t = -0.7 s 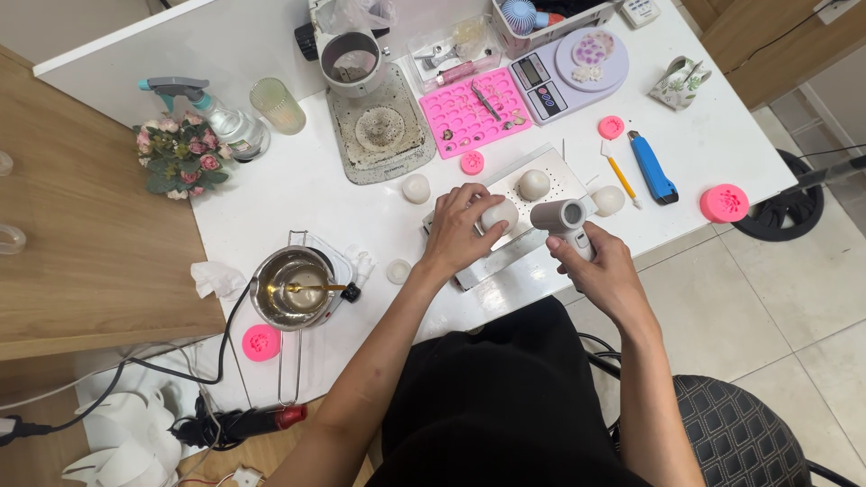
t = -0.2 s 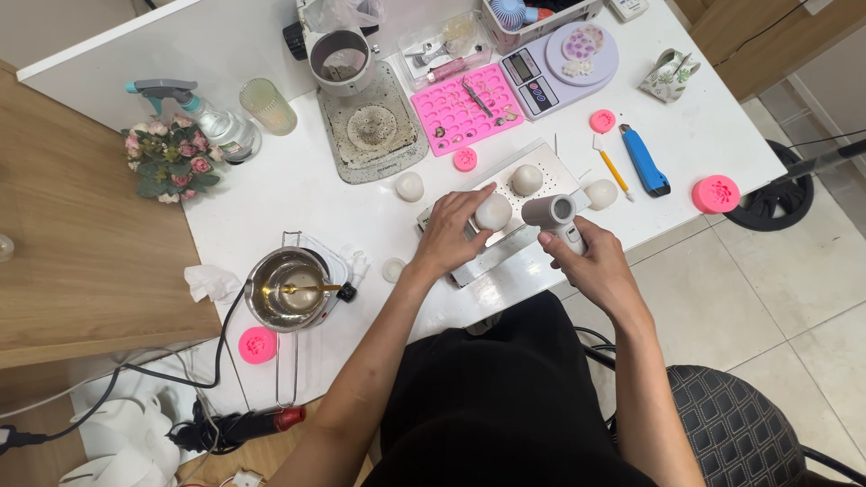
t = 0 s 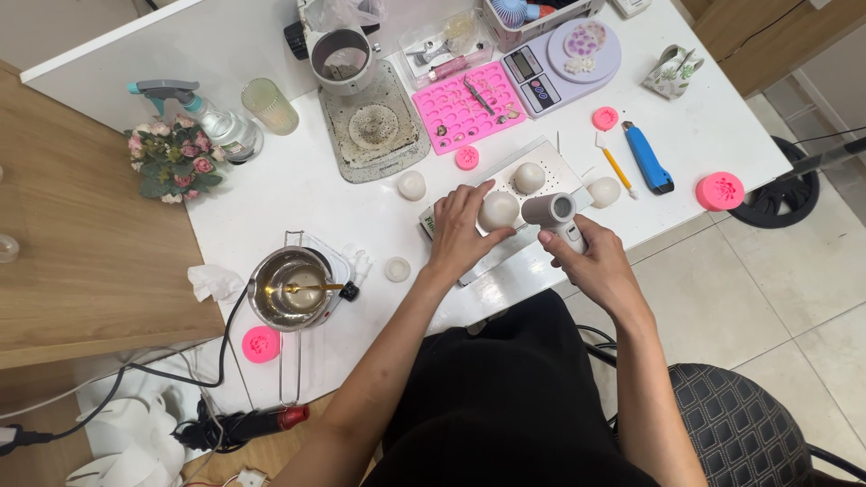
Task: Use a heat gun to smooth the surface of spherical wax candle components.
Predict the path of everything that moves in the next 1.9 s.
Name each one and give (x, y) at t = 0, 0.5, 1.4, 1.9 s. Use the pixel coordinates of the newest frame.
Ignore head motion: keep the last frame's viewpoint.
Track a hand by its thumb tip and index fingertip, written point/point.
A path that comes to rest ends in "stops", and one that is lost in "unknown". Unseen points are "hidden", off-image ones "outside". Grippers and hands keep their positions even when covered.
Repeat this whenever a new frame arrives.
left hand: (515, 235)/(493, 181) (509, 240)/(504, 195) (494, 230)/(485, 191) (498, 236)/(493, 176)

